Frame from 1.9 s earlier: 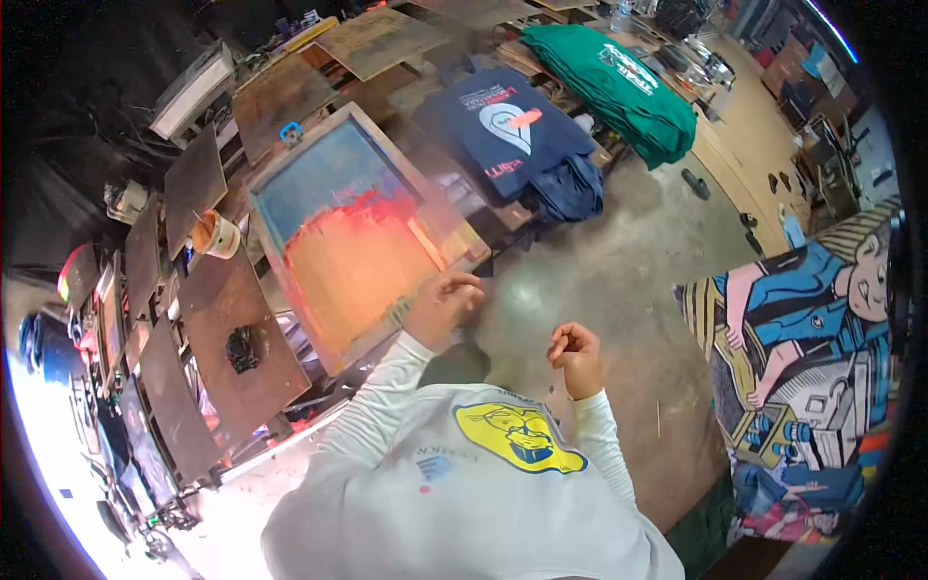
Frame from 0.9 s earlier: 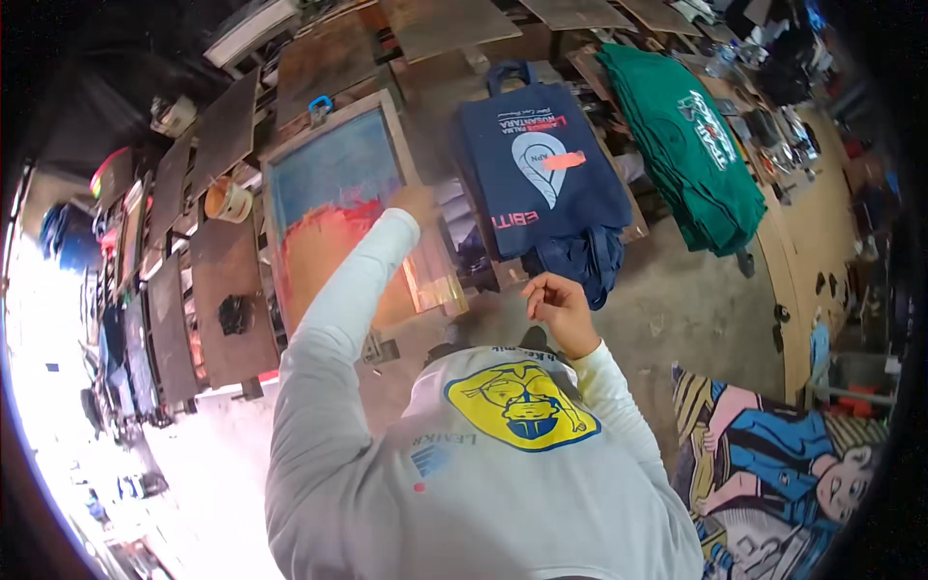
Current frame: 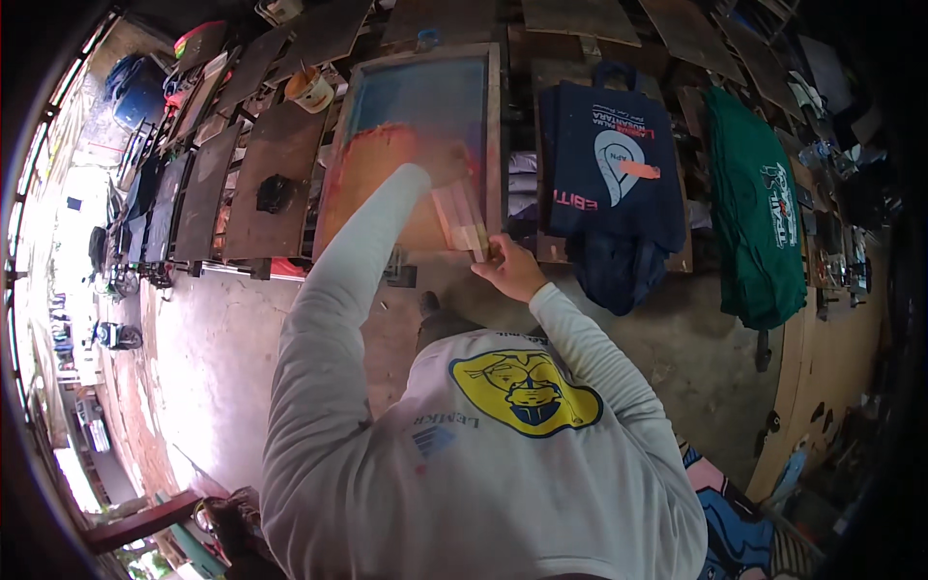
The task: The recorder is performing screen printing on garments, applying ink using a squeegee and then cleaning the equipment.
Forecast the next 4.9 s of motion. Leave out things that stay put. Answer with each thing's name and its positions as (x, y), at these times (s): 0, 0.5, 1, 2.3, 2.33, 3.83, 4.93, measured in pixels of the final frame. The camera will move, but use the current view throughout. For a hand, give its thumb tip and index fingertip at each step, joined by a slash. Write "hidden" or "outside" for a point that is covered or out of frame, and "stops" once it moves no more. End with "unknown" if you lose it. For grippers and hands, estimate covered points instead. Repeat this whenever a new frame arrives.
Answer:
wooden squeegee: (458, 215) (412, 210) (450, 198) (435, 198) (427, 199) (366, 194) (369, 188)
left hand: (466, 173)/(462, 161) (405, 184)/(415, 172) (457, 175)/(470, 170) (432, 177)/(454, 174) (423, 177)/(444, 173) (373, 169)/(386, 164) (364, 171)/(376, 166)
right hand: (477, 266)/(490, 246) (429, 251)/(442, 241) (440, 229)/(459, 226) (425, 228)/(435, 232) (417, 228)/(426, 231) (370, 216)/(380, 221) (373, 215)/(382, 219)

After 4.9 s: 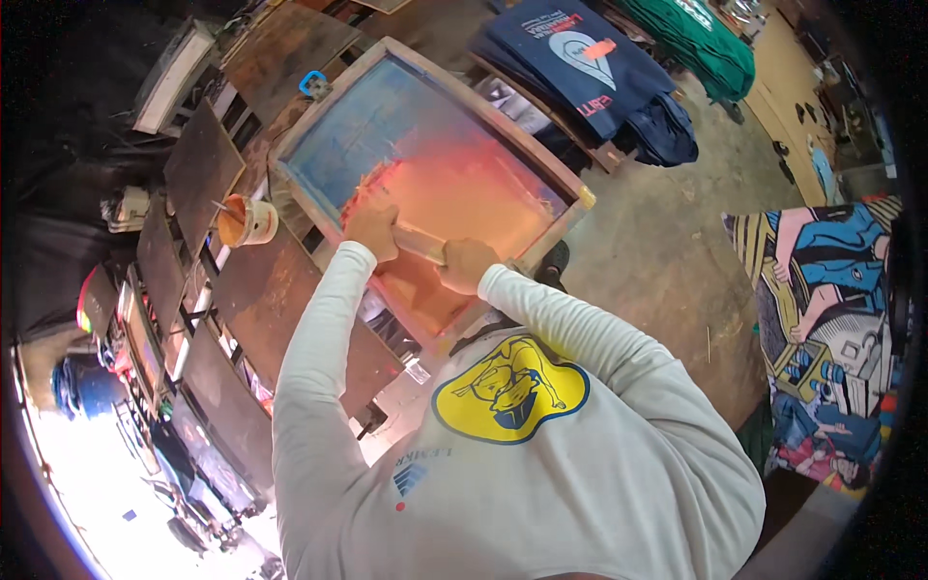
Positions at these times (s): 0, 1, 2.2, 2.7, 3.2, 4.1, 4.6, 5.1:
wooden squeegee: (418, 244) (403, 264) (364, 193) (407, 224) (384, 199) (425, 234) (360, 175) (446, 260)
left hand: (388, 238)/(393, 224) (371, 268)/(370, 251) (355, 224)/(341, 216) (375, 244)/(361, 233) (381, 227)/(361, 225) (418, 250)/(398, 252) (364, 191)/(338, 198) (444, 275)/(409, 272)
right hand: (448, 263)/(454, 260) (423, 278)/(436, 268) (390, 187)/(389, 175) (423, 206)/(427, 205) (410, 197)/(411, 184) (446, 213)/(445, 209) (387, 157)/(388, 157) (467, 241)/(465, 230)

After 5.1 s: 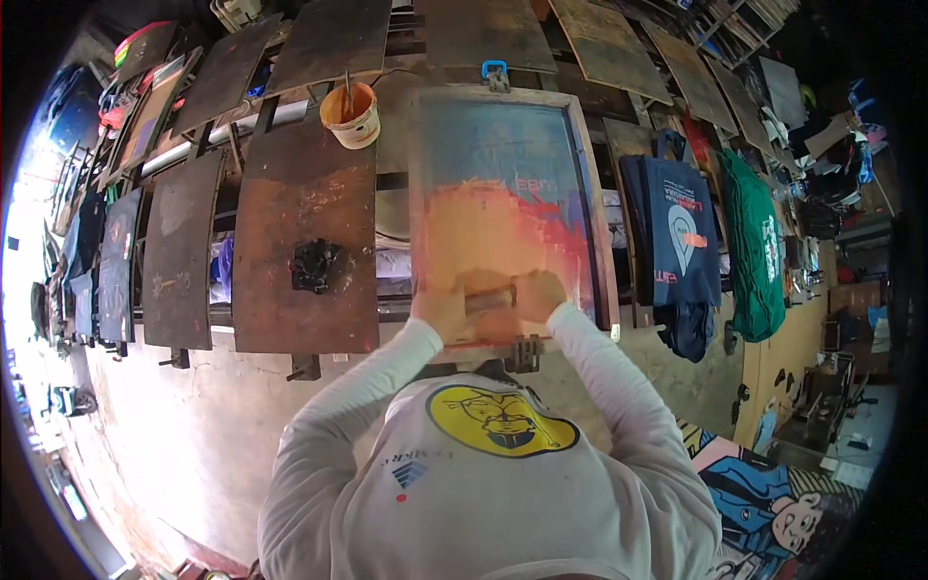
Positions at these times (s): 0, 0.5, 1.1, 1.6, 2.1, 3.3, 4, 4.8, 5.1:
wooden squeegee: (489, 299) (479, 162) (490, 278) (485, 227) (485, 315) (471, 292) (464, 291) (482, 295) (488, 293)
left hand: (483, 309)/(454, 283) (478, 172)/(445, 160) (487, 283)/(461, 259) (487, 239)/(465, 207) (486, 330)/(458, 301) (458, 294)/(467, 260) (452, 288)/(472, 259) (466, 283)/(492, 278) (471, 282)/(498, 277)
right hand: (513, 298)/(517, 288) (495, 173)/(512, 164) (516, 276)/(520, 273) (513, 234)/(514, 230) (516, 318)/(520, 308) (466, 323)/(483, 329) (457, 324)/(469, 329) (476, 318)/(498, 312) (482, 318)/(504, 314)

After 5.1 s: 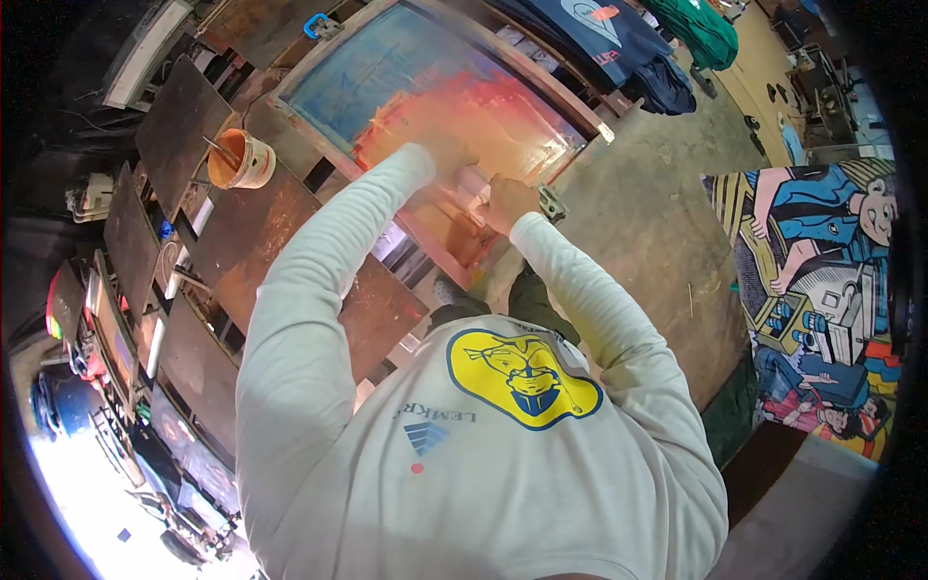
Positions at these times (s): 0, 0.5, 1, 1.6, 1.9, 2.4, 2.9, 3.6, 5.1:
wooden squeegee: (470, 186) (468, 191) (461, 209) (443, 225) (436, 220) (440, 219) (493, 157) (502, 118) (555, 117)
left hand: (448, 190)/(467, 166) (449, 191)/(461, 176) (433, 220)/(453, 201) (421, 232)/(438, 210) (397, 206)/(405, 164) (321, 206)/(364, 181) (354, 244)/(381, 213) (410, 308)/(423, 265) (356, 363)/(362, 326)
right hand: (483, 210)/(498, 191) (489, 213)/(491, 202) (478, 232)/(483, 220) (465, 250)/(466, 239) (466, 247)/(469, 238) (469, 245)/(475, 239) (524, 174)/(514, 171) (544, 136)/(532, 127) (477, 228)/(464, 218)

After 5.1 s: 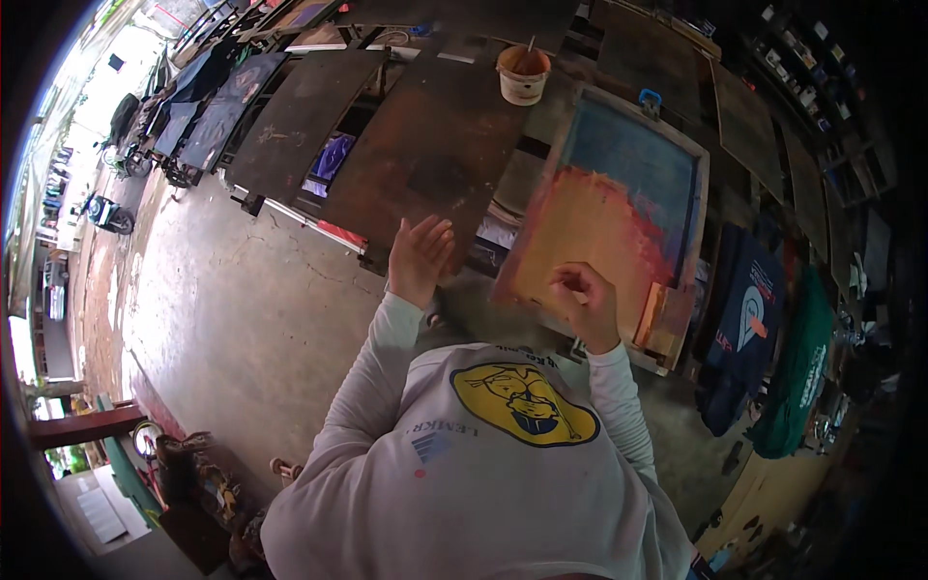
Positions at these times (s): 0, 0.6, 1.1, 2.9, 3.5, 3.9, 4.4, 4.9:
dark crumpled rag: (434, 180) (446, 185) (446, 169) (463, 276) (419, 209) (381, 197) (427, 201) (413, 209)
left hand: (402, 221)/(435, 218) (333, 188)/(361, 183) (344, 169)/(373, 165) (445, 233)/(447, 233) (285, 166)/(343, 165) (310, 151)/(363, 162) (318, 155)/(361, 161) (352, 179)/(387, 157)
right hand: (561, 281)/(564, 268) (454, 171)/(465, 179) (465, 174)/(466, 171) (461, 256)/(467, 255) (424, 196)/(432, 197) (384, 188)/(393, 186) (436, 190)/(443, 190) (423, 211)/(417, 188)

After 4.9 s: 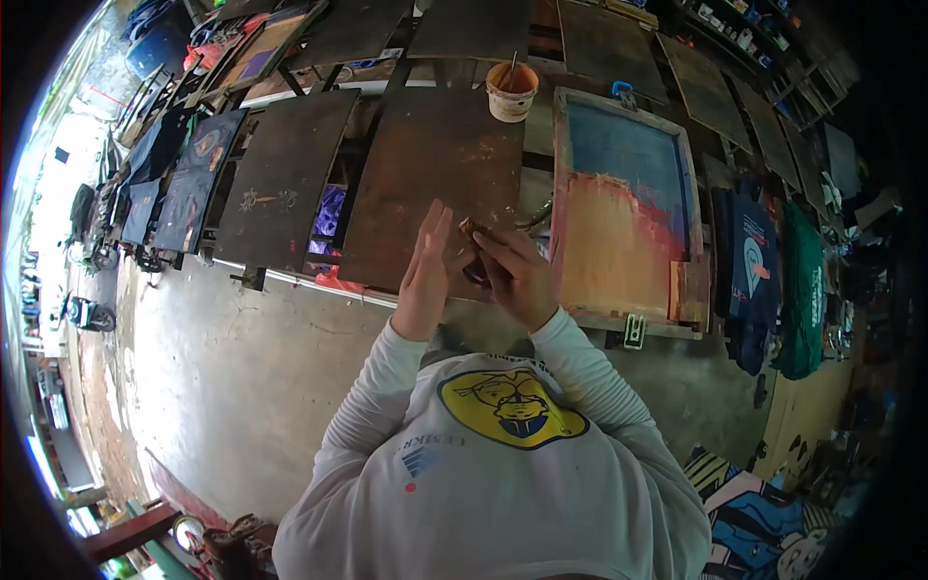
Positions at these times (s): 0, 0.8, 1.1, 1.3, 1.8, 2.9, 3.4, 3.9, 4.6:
dark crumpled rag: (477, 255) (508, 268) (514, 241) (486, 250) (493, 227) (541, 241) (554, 263) (556, 278) (491, 264)
left hand: (424, 240)/(441, 207) (463, 260)/(477, 225) (427, 255)/(464, 230) (421, 249)/(460, 227) (395, 234)/(448, 219) (448, 249)/(518, 242) (485, 267)/(537, 270) (524, 287)/(530, 311) (426, 266)/(477, 250)
right hand: (489, 255)/(481, 234) (520, 254)/(513, 240) (520, 241)/(519, 228) (495, 249)/(496, 237) (497, 220)/(500, 213) (550, 233)/(549, 224) (559, 259)/(558, 250) (558, 275)/(558, 265) (490, 263)/(490, 252)

